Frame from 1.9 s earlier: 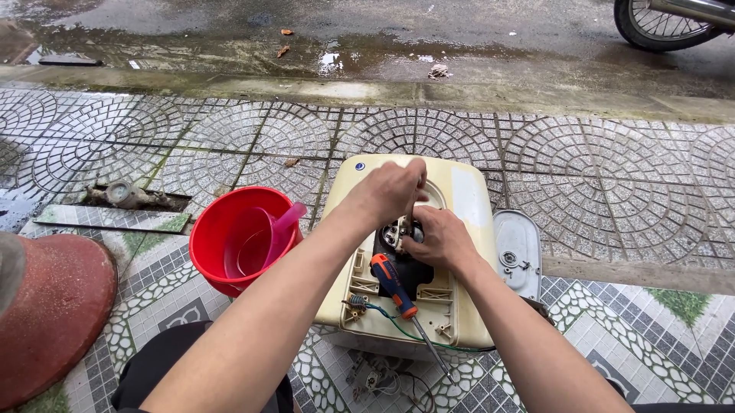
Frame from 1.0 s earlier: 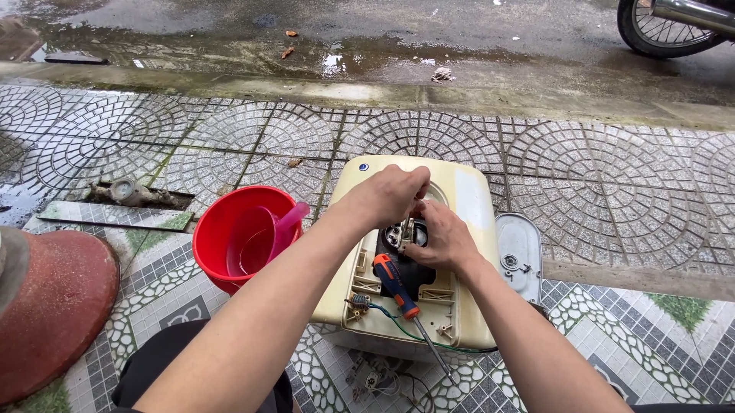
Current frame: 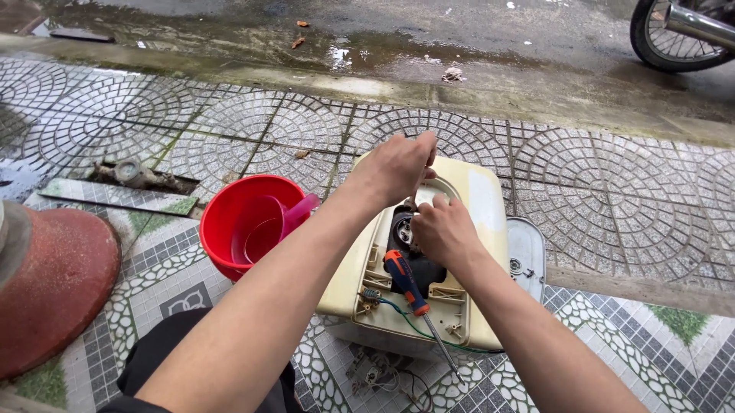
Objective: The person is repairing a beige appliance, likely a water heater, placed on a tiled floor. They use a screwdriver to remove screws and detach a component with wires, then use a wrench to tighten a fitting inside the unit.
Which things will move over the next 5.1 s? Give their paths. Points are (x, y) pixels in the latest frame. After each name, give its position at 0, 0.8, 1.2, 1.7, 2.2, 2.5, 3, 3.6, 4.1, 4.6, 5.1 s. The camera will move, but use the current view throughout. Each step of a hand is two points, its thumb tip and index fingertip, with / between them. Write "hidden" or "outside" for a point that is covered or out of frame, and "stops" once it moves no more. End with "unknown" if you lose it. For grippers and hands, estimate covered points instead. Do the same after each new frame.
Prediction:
metal socket wrench: (416, 190) (402, 193) (430, 207) (437, 209) (435, 188) (426, 178) (414, 178) (425, 208) (432, 216) (427, 212) (425, 190)
left hand: (435, 176)/(424, 163) (420, 175)/(412, 163) (436, 205)/(435, 194) (442, 210)/(443, 193) (445, 178)/(442, 164) (433, 170)/(433, 158) (426, 173)/(421, 159) (437, 200)/(439, 188) (438, 212)/(442, 197) (435, 208)/(434, 187) (436, 184)/(424, 166)
right hand: (420, 230)/(424, 228) (426, 240)/(429, 226) (424, 252)/(425, 235) (425, 251)/(428, 232) (417, 240)/(422, 228) (418, 235)/(422, 229) (425, 234)/(424, 231) (423, 243)/(425, 227) (416, 245)/(432, 226) (416, 242)/(435, 226) (423, 240)/(427, 226)

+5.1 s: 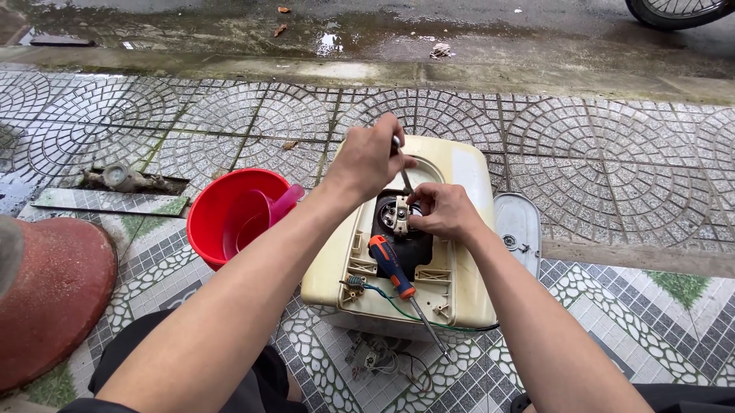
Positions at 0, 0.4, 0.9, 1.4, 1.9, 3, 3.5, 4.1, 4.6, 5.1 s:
metal socket wrench: (402, 170) (387, 168) (391, 172) (395, 172) (389, 175) (408, 190) (406, 183) (396, 175) stops
left hand: (412, 163)/(399, 145) (396, 162)/(386, 144) (398, 162)/(394, 146) (407, 165)/(401, 147) (400, 165)/(393, 147) (411, 190)/(413, 177) (406, 200)/(409, 185) (403, 189)/(396, 174) (401, 198)/(401, 183) (401, 195)/(401, 180)
right hand: (407, 221)/(411, 207) (402, 217)/(401, 210) (403, 215)/(405, 212) (409, 214)/(412, 211) (413, 217)/(405, 206) (404, 226)/(406, 215) (404, 225)/(409, 220) (410, 221)/(409, 216) (413, 227)/(406, 207) (414, 231)/(401, 196)

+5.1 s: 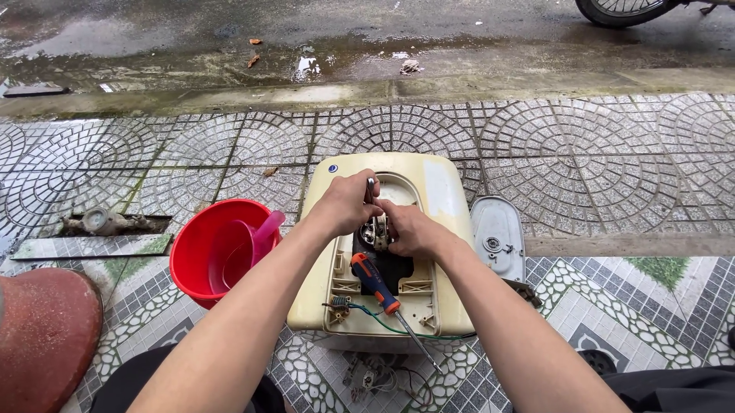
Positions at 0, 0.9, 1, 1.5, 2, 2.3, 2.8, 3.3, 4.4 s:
metal socket wrench: (370, 195) (368, 190) (368, 191) (378, 191) (343, 171) (342, 165) (331, 159) (329, 161) (375, 198)
left hand: (376, 213)/(374, 198) (376, 210)/(375, 195) (376, 211)/(376, 195) (382, 211)/(380, 195) (352, 177)/(333, 163) (345, 168)/(330, 154) (338, 159)/(322, 148) (335, 160)/(318, 150) (385, 211)/(379, 192)
right hand: (394, 246)/(378, 213) (393, 251)/(379, 222) (391, 252)/(378, 223) (386, 252)/(384, 228) (381, 238)/(380, 224) (385, 229)/(387, 227) (384, 227)/(387, 232) (387, 227)/(388, 226) (380, 258)/(390, 215)

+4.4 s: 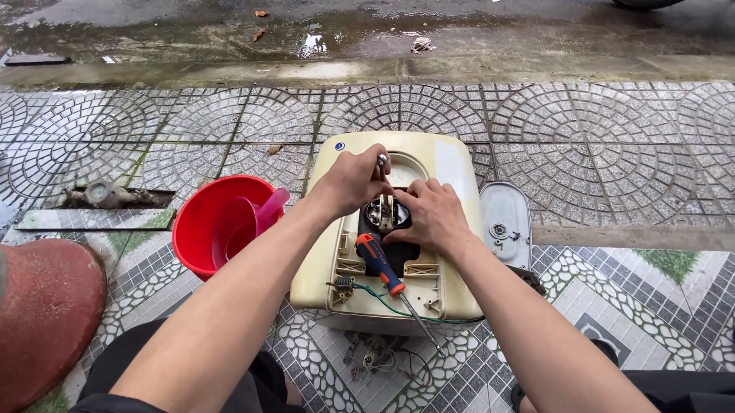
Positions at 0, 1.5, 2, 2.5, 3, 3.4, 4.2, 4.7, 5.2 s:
metal socket wrench: (381, 178) (377, 170) (377, 172) (374, 170) (381, 178) (386, 180) (379, 176) (396, 185) (376, 166)
left hand: (391, 192)/(386, 172) (383, 184)/(382, 168) (382, 188)/(383, 171) (378, 181)/(379, 165) (386, 192)/(387, 176) (389, 195)/(390, 180) (387, 187)/(378, 170) (396, 196)/(400, 188) (382, 173)/(380, 158)
right hand: (384, 241)/(396, 196) (385, 235)/(385, 213) (383, 237)/(386, 214) (384, 238)/(383, 211) (384, 236)/(399, 208) (384, 236)/(400, 207) (387, 235)/(400, 207) (389, 235)/(401, 209) (384, 235)/(386, 212)

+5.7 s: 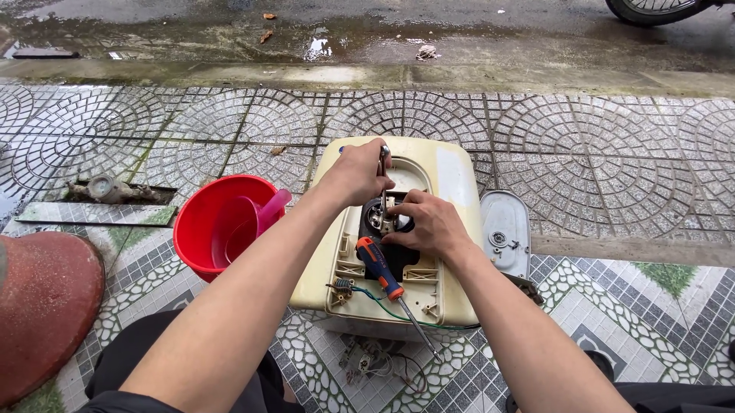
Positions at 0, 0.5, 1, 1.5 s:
left hand: (387, 185)/(384, 168) (392, 192)/(391, 175) (396, 195)/(399, 185) (389, 188)/(391, 173)
right hand: (383, 238)/(390, 214) (386, 238)/(405, 212) stops

